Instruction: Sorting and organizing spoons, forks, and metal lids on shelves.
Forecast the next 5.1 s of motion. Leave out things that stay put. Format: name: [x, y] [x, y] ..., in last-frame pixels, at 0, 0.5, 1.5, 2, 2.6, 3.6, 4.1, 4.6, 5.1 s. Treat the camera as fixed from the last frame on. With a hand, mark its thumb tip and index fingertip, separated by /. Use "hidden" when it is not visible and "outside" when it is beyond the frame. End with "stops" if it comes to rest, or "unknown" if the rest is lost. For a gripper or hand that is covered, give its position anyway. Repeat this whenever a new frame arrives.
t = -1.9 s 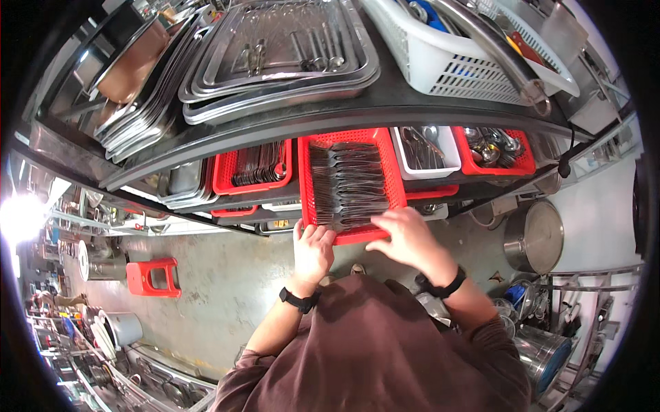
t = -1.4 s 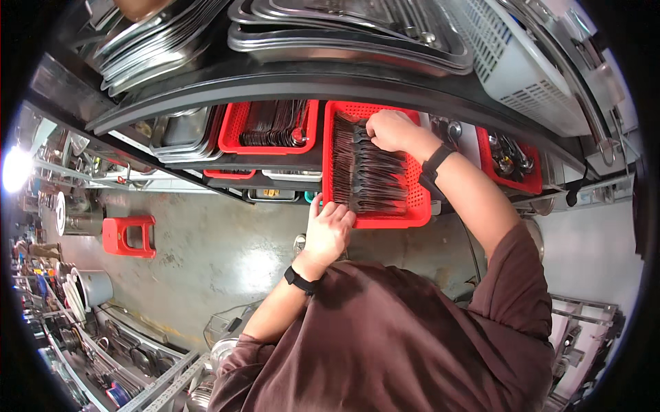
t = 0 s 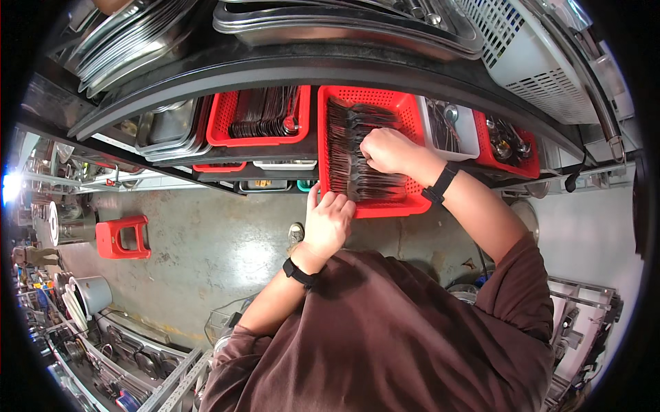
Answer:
red basket of forks: [371, 152] [371, 152] [372, 152] [372, 152] [373, 152] [373, 152] [373, 149] [371, 119] [380, 105]
left hand: [345, 216]/[348, 211] [346, 215]/[349, 211] [346, 214]/[349, 210] [345, 216]/[350, 210] [349, 214]/[351, 211] [350, 215]/[351, 211] [344, 204]/[347, 199] [328, 153]/[333, 150] [327, 140]/[322, 136]
right hand: [373, 159]/[371, 157] [374, 174]/[372, 171] [376, 158]/[374, 160] [375, 148]/[375, 147] [374, 125]/[373, 120] [372, 122]/[375, 119] [386, 129]/[389, 121] [391, 164]/[390, 151] [381, 152]/[390, 144]

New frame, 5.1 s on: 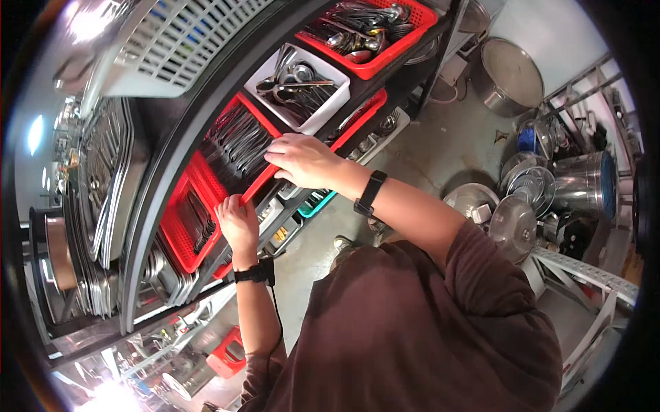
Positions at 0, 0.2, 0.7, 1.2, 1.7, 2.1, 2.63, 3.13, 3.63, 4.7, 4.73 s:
red basket of forks: [237, 147] [240, 147] [239, 161] stops
white bin of spoons: [297, 89] [297, 82] [302, 93] [303, 88] [319, 110] [321, 111] [320, 116] [309, 106] [298, 87] [287, 92] [287, 92]
long metal spoon: [294, 84] [294, 84] [294, 84] [294, 84] [294, 84] [300, 111] [299, 103] [329, 50] [375, 62] [358, 219] [357, 217]
left hand: [247, 199]/[243, 199] [253, 198]/[241, 200] [258, 199]/[236, 183] [320, 125]/[314, 127] [353, 163]/[351, 164] [357, 157]/[355, 161] [363, 152]/[361, 154] [352, 137]/[350, 137] [313, 110]/[315, 111] [308, 180]/[319, 179] [307, 177]/[320, 176]
right hand: [277, 172]/[277, 160] [301, 136]/[299, 116] [332, 111]/[328, 109] [335, 112]/[336, 113] [354, 130]/[361, 125] [337, 113]/[337, 112] [331, 85]/[334, 77] [374, 45]/[376, 46] [415, 69]/[415, 67] [410, 188]/[413, 181] [412, 190]/[415, 183]

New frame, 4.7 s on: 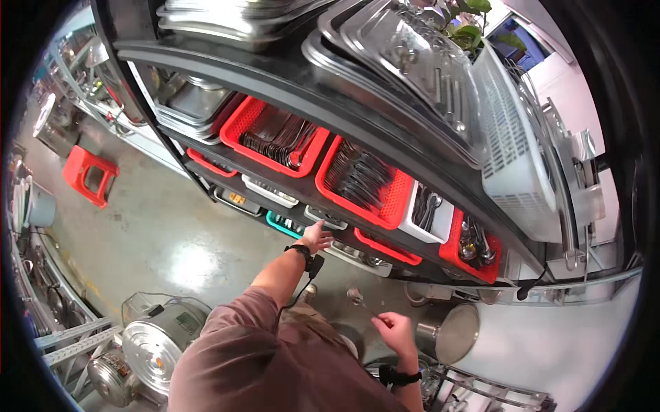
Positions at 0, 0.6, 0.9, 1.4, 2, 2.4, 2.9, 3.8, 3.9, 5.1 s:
white bin of spoons: [427, 212] [427, 212] [427, 212] [427, 212] [427, 212] [427, 212] [427, 212] [424, 213] [424, 213] [423, 236]
long metal spoon: [363, 304] [370, 288] [333, 265] [315, 240] hidden hidden hidden hidden hidden hidden
gray bin of spoons: [326, 217] [325, 224] [321, 234] [319, 236] [323, 235] [328, 222] [326, 218] [334, 222] stops
left hand: [322, 218]/[322, 226] [324, 236]/[330, 248] [317, 257]/[322, 265] [322, 261]/[325, 269] [324, 260]/[331, 270] [329, 230]/[331, 241] [324, 225]/[318, 231] [393, 249]/[402, 236] [396, 247]/[406, 233] [393, 266]/[391, 262]
right hand: [373, 321]/[376, 319] [392, 300]/[394, 296] [367, 264]/[363, 259] [338, 232]/[336, 231] [332, 242]/[329, 240] [344, 259]/[340, 252] [372, 285]/[370, 279] [412, 231]/[411, 231] [411, 232]/[410, 232] [400, 252]/[395, 250]

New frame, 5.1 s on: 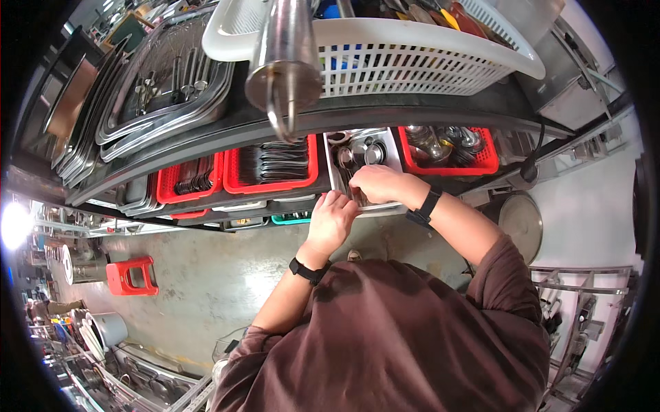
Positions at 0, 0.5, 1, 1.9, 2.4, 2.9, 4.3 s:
white bin of spoons: [364, 168] [365, 170] [367, 170] [365, 170] [364, 162] [360, 152] [361, 148]
left hand: [357, 213]/[352, 210] [356, 213]/[352, 211] [358, 214]/[351, 211] [361, 213]/[355, 211] [351, 197]/[347, 195] [341, 181]/[338, 172] [360, 179]/[356, 159]
right hand: [365, 193]/[360, 193] [381, 191]/[377, 193] [387, 178]/[382, 173] [361, 137]/[364, 132] [381, 199]/[385, 190] [393, 186]/[400, 168] [451, 175]/[455, 165]

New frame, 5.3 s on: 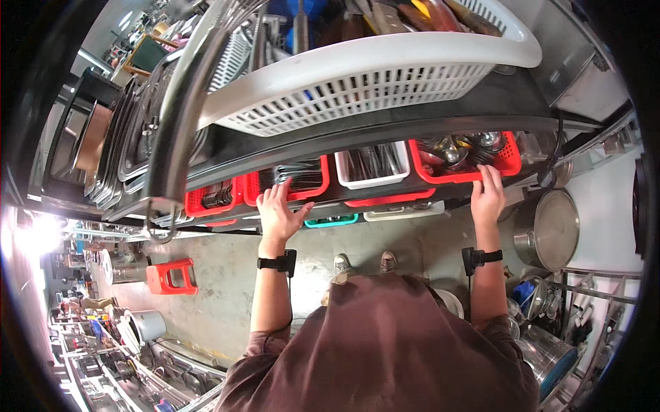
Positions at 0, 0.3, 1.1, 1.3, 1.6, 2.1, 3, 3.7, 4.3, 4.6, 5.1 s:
red basket of forks: [288, 178] [288, 177] [300, 173] [300, 177] [298, 178] [296, 175] [293, 172] [288, 169] stops
white bin of spoons: [372, 165] [372, 165] [372, 165] [372, 165] [372, 165] [372, 165] [372, 165] [372, 165] [374, 149] stops
red basket of stacked spoons: [214, 196] [214, 196] [223, 191] [223, 194] [223, 194] [224, 193] [224, 186] [224, 185] [223, 180] [221, 179] [214, 189]
left hand: [309, 203]/[290, 181] [265, 215]/[249, 194] [234, 211]/[224, 206] [234, 214]/[224, 210] [233, 215]/[224, 210] [232, 213]/[223, 208] [231, 212]/[221, 206] [229, 211]/[220, 204] [226, 209]/[216, 204] [225, 208]/[215, 202] [255, 218]/[244, 197]
right hand: [479, 179]/[481, 165] [462, 188]/[483, 174] [296, 201]/[302, 192] [298, 206]/[303, 197] [296, 206]/[301, 197] [295, 203]/[299, 193] [288, 203]/[295, 194] [296, 198]/[309, 182] [364, 175]/[394, 167] [362, 172]/[393, 165] [361, 193]/[389, 170]

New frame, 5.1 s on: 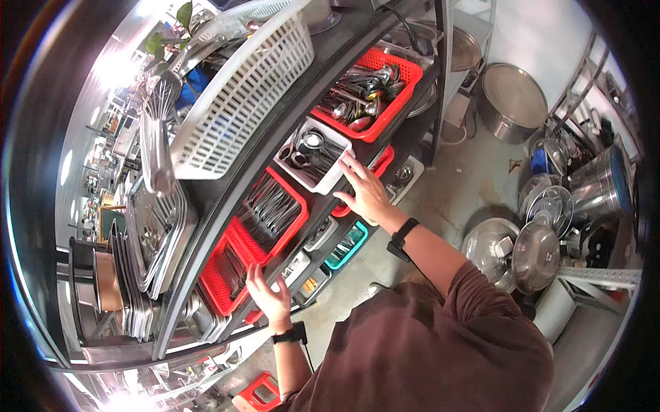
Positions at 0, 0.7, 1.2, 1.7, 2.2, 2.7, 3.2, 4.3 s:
left hand: [275, 277]/[255, 265] [299, 243]/[280, 241] [331, 279]/[308, 260] [331, 345]/[325, 338] [316, 379]/[310, 374] outside/[289, 411] outside [223, 411]/[223, 410]
right hand: [336, 193]/[339, 160] [327, 177]/[334, 170] [353, 192]/[344, 169] [351, 278]/[339, 266] [337, 305]/[334, 296] [335, 325]/[336, 321] [268, 364]/[269, 360] [232, 376]/[234, 373]

